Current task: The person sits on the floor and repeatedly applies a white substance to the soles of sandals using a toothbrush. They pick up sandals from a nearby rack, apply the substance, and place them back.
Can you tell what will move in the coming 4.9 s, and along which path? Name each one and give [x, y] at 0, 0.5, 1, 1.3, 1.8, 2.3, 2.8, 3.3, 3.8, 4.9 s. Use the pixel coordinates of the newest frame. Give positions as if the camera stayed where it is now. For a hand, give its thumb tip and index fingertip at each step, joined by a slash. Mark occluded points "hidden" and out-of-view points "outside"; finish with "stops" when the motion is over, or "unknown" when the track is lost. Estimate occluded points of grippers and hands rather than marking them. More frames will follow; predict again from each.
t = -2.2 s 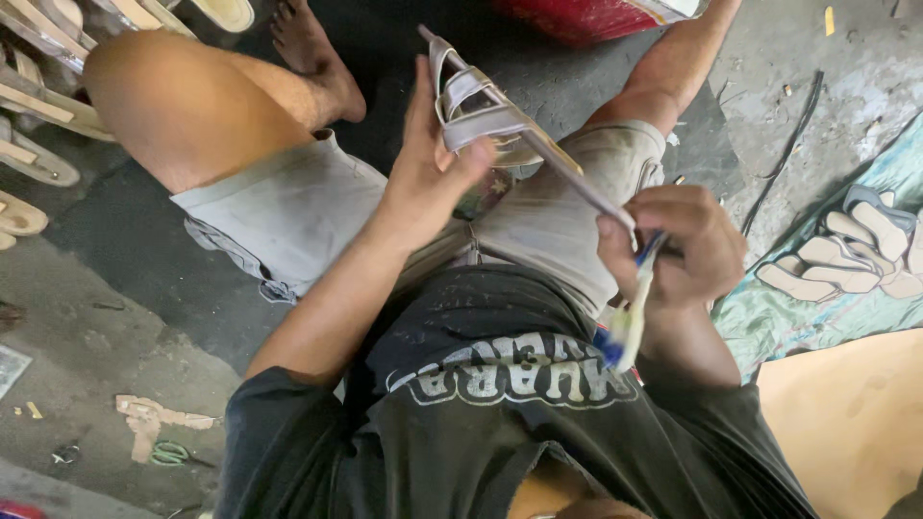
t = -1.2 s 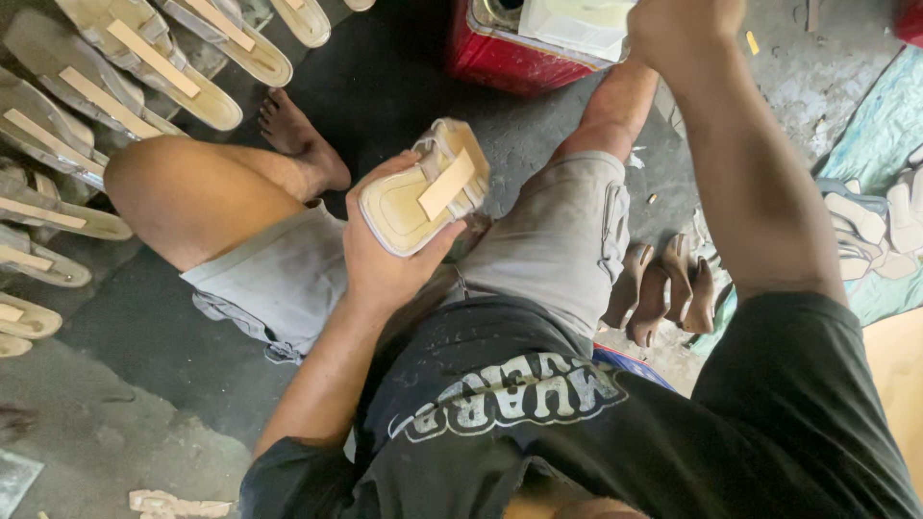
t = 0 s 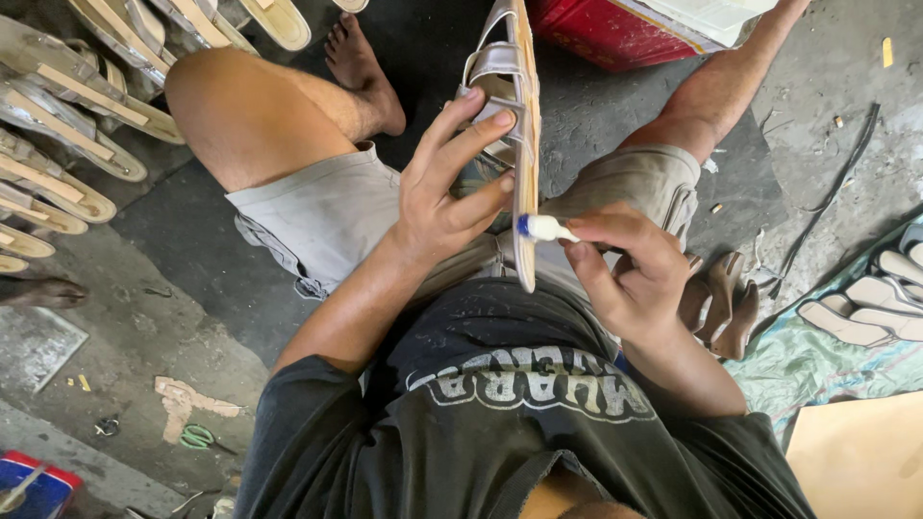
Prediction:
white and blue toothbrush: [574, 235] [587, 229] [612, 193] [640, 168] [625, 171] [600, 207] [601, 213] [634, 219] hidden [593, 218]
sandal with several thin silver straps: [516, 133] [538, 151] [562, 197] [562, 204] [546, 206] [533, 197] [524, 188] [513, 176] [516, 166] [528, 129]
left hand: [523, 181]/[503, 177] [535, 195]/[516, 146] [556, 265]/[549, 147] [534, 253]/[549, 141] [520, 235]/[537, 131] [512, 221]/[514, 125] [501, 212]/[505, 118] [476, 168]/[491, 97] [470, 140]/[494, 109] [513, 186]/[502, 99]
right hand: [575, 241]/[580, 228] [587, 231]/[594, 219] [609, 200]/[620, 184] [635, 173]/[646, 155] [618, 169]/[632, 160] [594, 209]/[608, 201] [601, 213]/[609, 205] [644, 201]/[646, 190] unknown

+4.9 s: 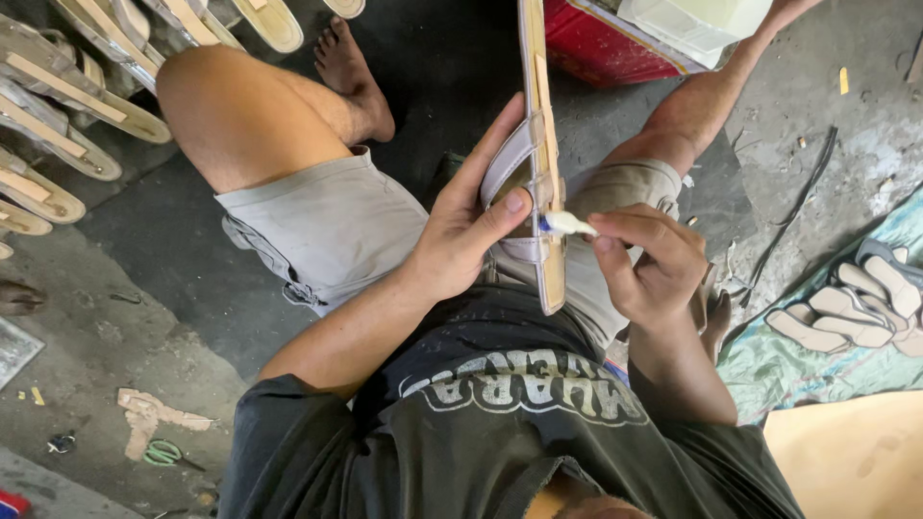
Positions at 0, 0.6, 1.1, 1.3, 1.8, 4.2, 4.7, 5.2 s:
white and blue toothbrush: [594, 232] [590, 245] [628, 143] [623, 152] [787, 117] [714, 153] outside outside
sandal with several thin silver straps: [538, 144] [540, 145] [554, 191] [512, 131] [577, 162] hidden outside outside
left hand: [523, 198]/[512, 115] [516, 187]/[509, 107] [520, 200]/[548, 152] [519, 205]/[539, 154] [554, 271]/[554, 217] unknown
right hand: [600, 227]/[603, 218] [588, 242]/[594, 235] [624, 176]/[623, 154] [614, 193]/[589, 163] [670, 174]/[689, 131] [675, 147]/[683, 146] outside outside

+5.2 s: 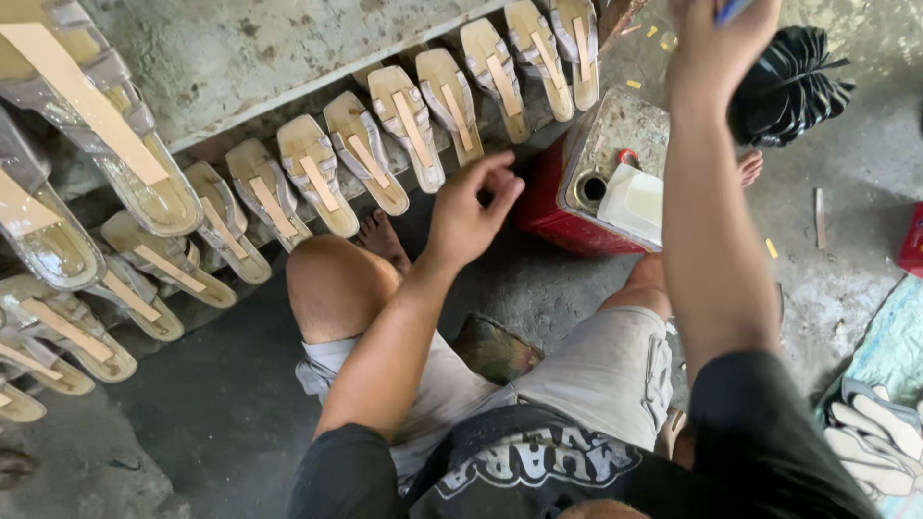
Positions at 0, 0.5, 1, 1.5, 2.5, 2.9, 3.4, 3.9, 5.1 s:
white and blue toothbrush: [731, 9] [642, 246] [635, 268] [627, 292] [599, 339] [600, 333] [605, 342] [606, 334] [638, 338]
sandal with wide pale strap: hidden [540, 260] [520, 297] [547, 271] [557, 274] [570, 289] [577, 303] [572, 310] [595, 359]
left hand: [519, 182]/[502, 144] [521, 226]/[523, 177] [524, 328]/[480, 252] [550, 318]/[530, 272] [565, 331]/[556, 299] [572, 346]/[562, 301] [574, 352]/[560, 285] [581, 368]/[557, 277] [580, 387]/[587, 290]
right hand: outside [627, 257]/[627, 256] [672, 204]/[663, 197] [636, 302]/[635, 288] [599, 335]/[604, 326] [600, 335]/[605, 328] [603, 340]/[611, 333] [604, 335]/[613, 330] [643, 326]/[650, 325]

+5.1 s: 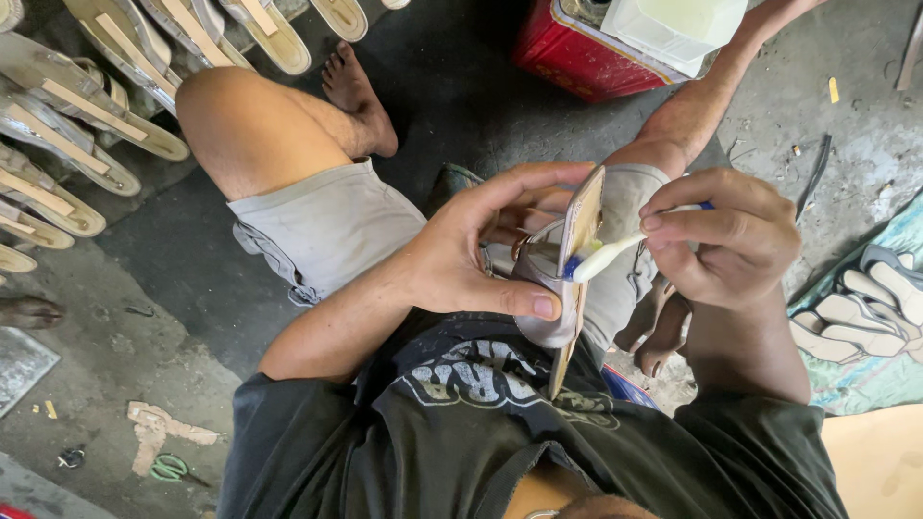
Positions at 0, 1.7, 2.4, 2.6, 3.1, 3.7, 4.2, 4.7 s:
white and blue toothbrush: [639, 238] hidden [578, 183] [566, 211] [588, 165] [583, 181] [585, 235] [585, 222]
sandal with wide pale strap: [571, 274] [489, 203] [526, 196] [510, 185] [528, 223] [528, 205] [501, 181] [501, 173]
left hand: [546, 310]/[573, 174] [464, 192]/[449, 134] [504, 194]/[477, 118] [489, 181]/[449, 107] [510, 221]/[503, 133] [513, 205]/[490, 125] [491, 180]/[434, 111] [491, 178]/[429, 108]

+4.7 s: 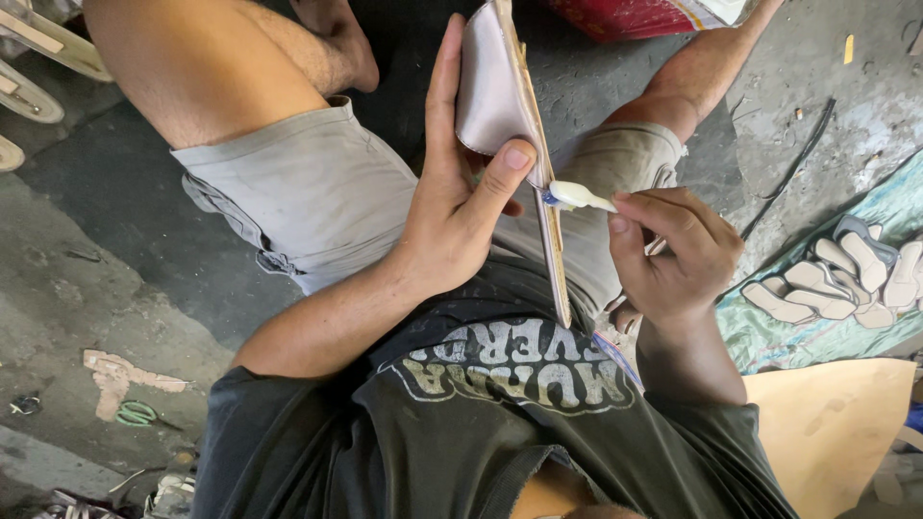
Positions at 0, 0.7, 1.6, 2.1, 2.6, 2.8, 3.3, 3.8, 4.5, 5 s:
white and blue toothbrush: [613, 208] [631, 314] [736, 143] [785, 65] [578, 196] [580, 205] [580, 237] [666, 119] [663, 149] [631, 187]
sandal with wide pale strap: [529, 147] [535, 102] [507, 103] [496, 118] [527, 130] [528, 124] [522, 122] [575, 175] [577, 189] [581, 178]
left hand: [520, 155]/[440, 44] [499, 81]/outside [524, 168]/[476, 60] [510, 150]/[489, 116] [529, 167]/[512, 179] [527, 163]/[514, 172] [523, 150]/[513, 129] [531, 236]/[562, 155] [532, 230]/[572, 138] [538, 221]/[571, 127]
right hand: [618, 207]/[629, 201] [608, 233]/[635, 229] unknown

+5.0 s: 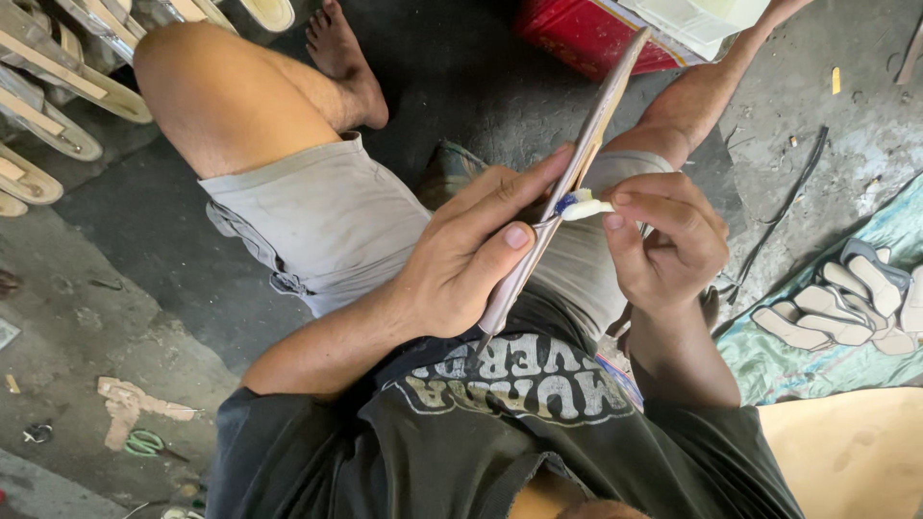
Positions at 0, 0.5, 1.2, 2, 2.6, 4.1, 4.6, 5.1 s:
white and blue toothbrush: [611, 206] [569, 235] [542, 245] [570, 239] [558, 305] hidden hidden [581, 244]
sandal with wide pale strap: [560, 195] [522, 185] [490, 162] [460, 180] [426, 241] outside stops
left hand: [524, 232]/[549, 153] [507, 196]/[527, 127] [467, 147]/[498, 101] [492, 148]/[512, 89] [482, 123]/[561, 183] [490, 106]/[455, 48] [498, 113]/[463, 53] [468, 58]/outside
right hand: [607, 206]/[626, 201] [572, 233]/[581, 225] [556, 231]/[567, 225] [582, 243]/[587, 237] [544, 262]/[582, 260] unknown

